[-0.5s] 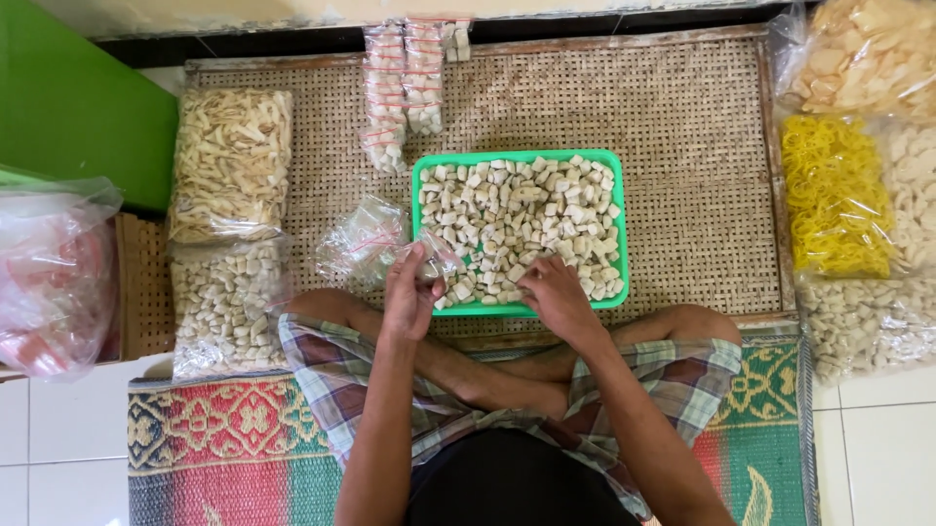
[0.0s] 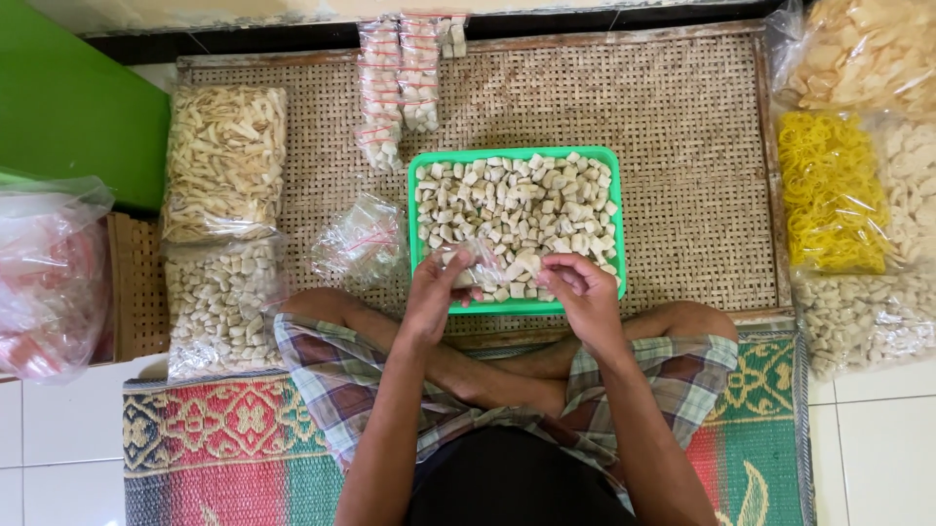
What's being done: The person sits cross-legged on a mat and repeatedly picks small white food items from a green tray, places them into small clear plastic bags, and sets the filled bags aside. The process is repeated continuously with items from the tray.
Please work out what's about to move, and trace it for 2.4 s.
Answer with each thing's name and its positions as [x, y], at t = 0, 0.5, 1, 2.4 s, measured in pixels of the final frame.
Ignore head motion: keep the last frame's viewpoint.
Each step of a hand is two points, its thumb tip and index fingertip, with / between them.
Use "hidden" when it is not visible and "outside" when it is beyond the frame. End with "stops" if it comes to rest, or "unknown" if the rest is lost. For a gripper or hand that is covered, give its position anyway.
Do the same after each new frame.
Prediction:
small clear plastic zip bag: [474, 263] [500, 278] [521, 288] [509, 277]
small white food pieces: [532, 266] [542, 283] [554, 299] [545, 278]
left hand: [466, 251]/[473, 252] [495, 266]/[500, 257] [514, 275]/[520, 276] [486, 263]/[496, 255]
right hand: [541, 276]/[544, 261] [554, 292]/[555, 280] [570, 313]/[568, 295] [553, 280]/[566, 263]

